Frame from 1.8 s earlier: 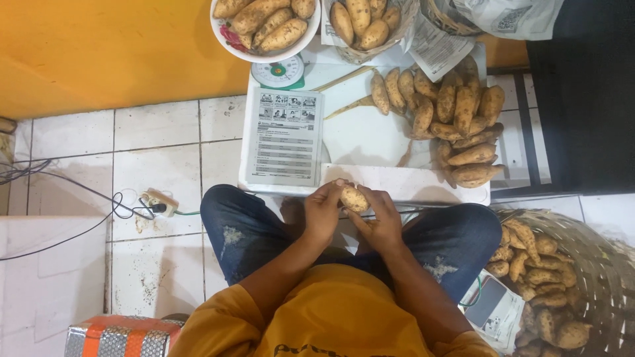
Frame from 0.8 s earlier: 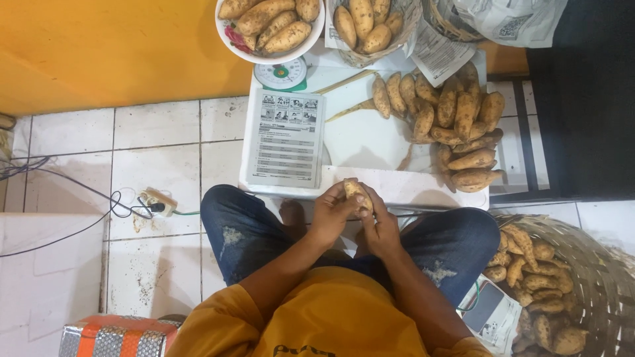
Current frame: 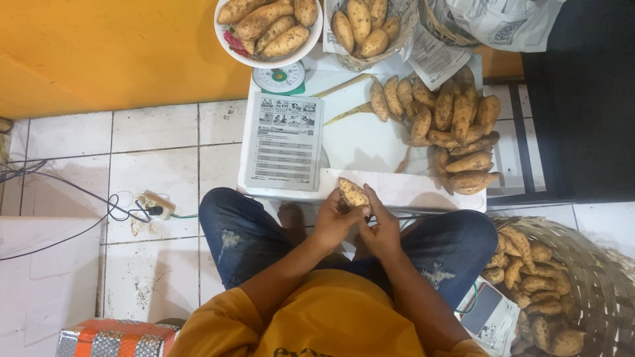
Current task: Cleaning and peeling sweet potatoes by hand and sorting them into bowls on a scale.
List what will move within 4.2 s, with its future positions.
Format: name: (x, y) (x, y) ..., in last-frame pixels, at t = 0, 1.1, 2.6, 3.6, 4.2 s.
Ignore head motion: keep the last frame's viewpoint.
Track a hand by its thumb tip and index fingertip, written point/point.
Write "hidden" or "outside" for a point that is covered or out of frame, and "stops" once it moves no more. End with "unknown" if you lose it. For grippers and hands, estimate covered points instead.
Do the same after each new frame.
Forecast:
small pale speckled sweet potato: (354, 195) (364, 206) (369, 212) (357, 204) (361, 204)
left hand: (367, 210)/(358, 192) (371, 220)/(359, 196) (374, 226)/(367, 199) (345, 196)/(346, 194) (343, 196)/(345, 192)
right hand: (361, 216)/(367, 188) (382, 198)/(380, 189) (383, 197)/(370, 202) (351, 212)/(355, 193) (360, 207)/(368, 186)

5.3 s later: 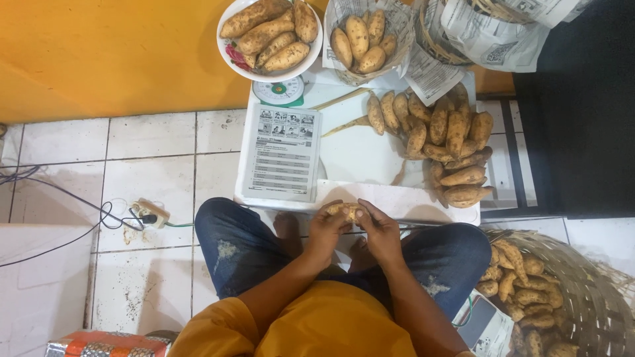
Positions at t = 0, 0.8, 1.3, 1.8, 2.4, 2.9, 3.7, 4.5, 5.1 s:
small pale speckled sweet potato: (347, 211) (350, 212) (349, 211) (350, 215) (360, 215) (371, 228) (344, 212) stops
left hand: (346, 208)/(341, 200) (336, 203)/(341, 204) (348, 206)/(344, 200) (338, 203)/(340, 196) (350, 208)/(350, 204) (378, 243)/(368, 221) (345, 209)/(340, 205) (340, 209)/(334, 204) (340, 215)/(330, 203)
right hand: (358, 212)/(360, 202) (356, 215)/(359, 203) (353, 217)/(359, 201) (363, 213)/(357, 200) (357, 222)/(360, 198) (391, 201)/(377, 217) (352, 221)/(352, 200) (350, 220)/(347, 206) (346, 225)/(344, 208)

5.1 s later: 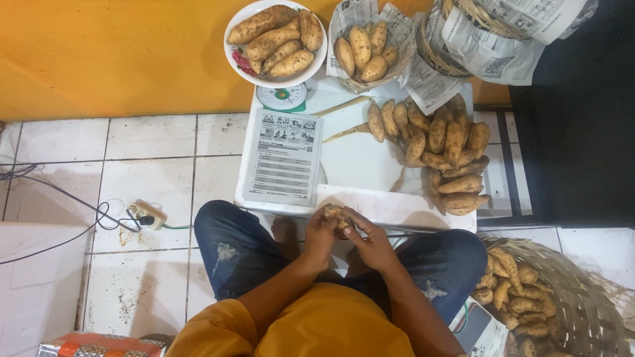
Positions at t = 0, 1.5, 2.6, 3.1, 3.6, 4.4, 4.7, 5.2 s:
small pale speckled sweet potato: (338, 217) (339, 220) (355, 220) (354, 223) (349, 216) (354, 220) (358, 228) (359, 227)
left hand: (339, 218)/(329, 206) (333, 213)/(334, 200) (354, 220)/(350, 208) (350, 217)/(351, 213) (356, 221)/(348, 209) (351, 216)/(350, 207) (363, 242)/(347, 206) (361, 235)/(346, 207)
right hand: (344, 228)/(343, 211) (346, 225)/(349, 205) (365, 213)/(366, 204) (367, 213)/(365, 212) (370, 211)/(363, 210) (355, 217)/(352, 206) (359, 216)/(355, 209) (366, 213)/(357, 202)

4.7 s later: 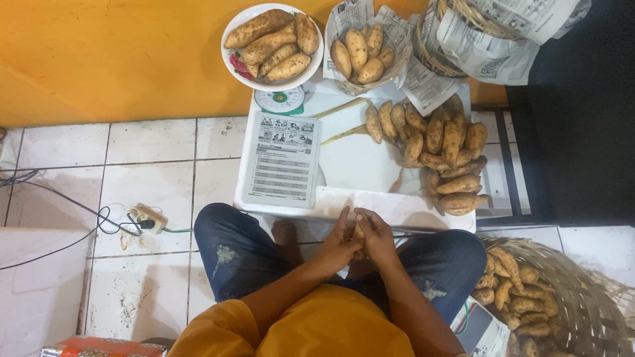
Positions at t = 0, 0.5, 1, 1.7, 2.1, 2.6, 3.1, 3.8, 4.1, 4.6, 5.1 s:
small pale speckled sweet potato: (357, 230) (358, 229) (356, 237) (347, 238) (353, 236) (349, 228) (346, 228) (374, 217) (363, 221) (357, 221) (362, 221)
left hand: (362, 244)/(346, 208) (360, 237)/(345, 209) (362, 233)/(355, 214) (348, 220)/(350, 212) (356, 227)/(357, 215) (358, 227)/(355, 225) (337, 214)/(344, 230) (359, 223)/(357, 230) (370, 225)/(362, 210) (347, 208)/(346, 214) (348, 217)/(353, 221)
right hand: (358, 218)/(354, 211) (365, 215)/(355, 205) (364, 218)/(357, 207) (348, 225)/(349, 207) (363, 214)/(355, 212) (360, 216)/(356, 218) (343, 228)/(341, 226) (390, 212)/(383, 201) (384, 214)/(372, 202) (355, 228)/(362, 208) (361, 226)/(368, 208)

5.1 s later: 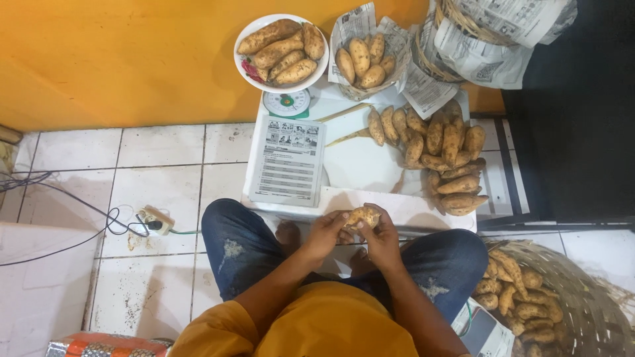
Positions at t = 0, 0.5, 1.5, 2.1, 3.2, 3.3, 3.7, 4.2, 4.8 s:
small pale speckled sweet potato: (361, 217) (355, 234) (354, 215) (359, 206) (365, 224) (366, 227) (363, 220) (369, 234) (358, 218)
left hand: (347, 214)/(352, 218) (360, 221)/(359, 231) (361, 207)/(357, 194) (356, 200)/(351, 198) (371, 236)/(370, 221) (370, 243)/(368, 233) (370, 236)/(369, 228) (374, 254)/(368, 248) (364, 231)/(360, 220)
right hand: (360, 222)/(367, 205) (342, 245)/(348, 213) (351, 224)/(361, 191) (369, 201)/(372, 189) (381, 176)/(373, 199) (378, 181)/(376, 206) (367, 177)/(371, 199) (363, 198)/(371, 213) (360, 187)/(362, 197)

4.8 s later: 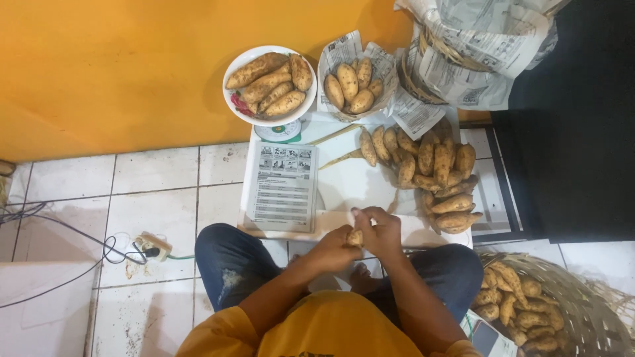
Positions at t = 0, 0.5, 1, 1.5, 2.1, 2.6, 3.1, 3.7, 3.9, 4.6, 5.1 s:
small pale speckled sweet potato: (356, 237) (301, 169) (275, 89) (276, 85) (279, 86) (286, 87) stops
dirt-covered brown sweet potato: (406, 171) (406, 171) (406, 171) (406, 171) (406, 171) (406, 171) (403, 167) (370, 164) (350, 229) (345, 250) (359, 263)
left hand: (361, 254)/(357, 241) (312, 177)/(306, 171) (284, 105)/(265, 90) (287, 95)/(267, 78) (308, 102)/(285, 71) (403, 190)/(394, 181) (413, 178)/(395, 167) (377, 170)/(375, 169) (359, 202)/(370, 205) (356, 258)/(345, 259) (369, 291)/(370, 286)
right hand: (355, 212)/(358, 221) (349, 225)/(352, 244) (350, 222)/(351, 243) (350, 222)/(350, 243) (349, 221)/(349, 242) (356, 223)/(351, 243) (356, 230)/(355, 245) (353, 224)/(354, 247) (354, 228)/(352, 249) (353, 233)/(343, 229) (356, 241)/(362, 261)

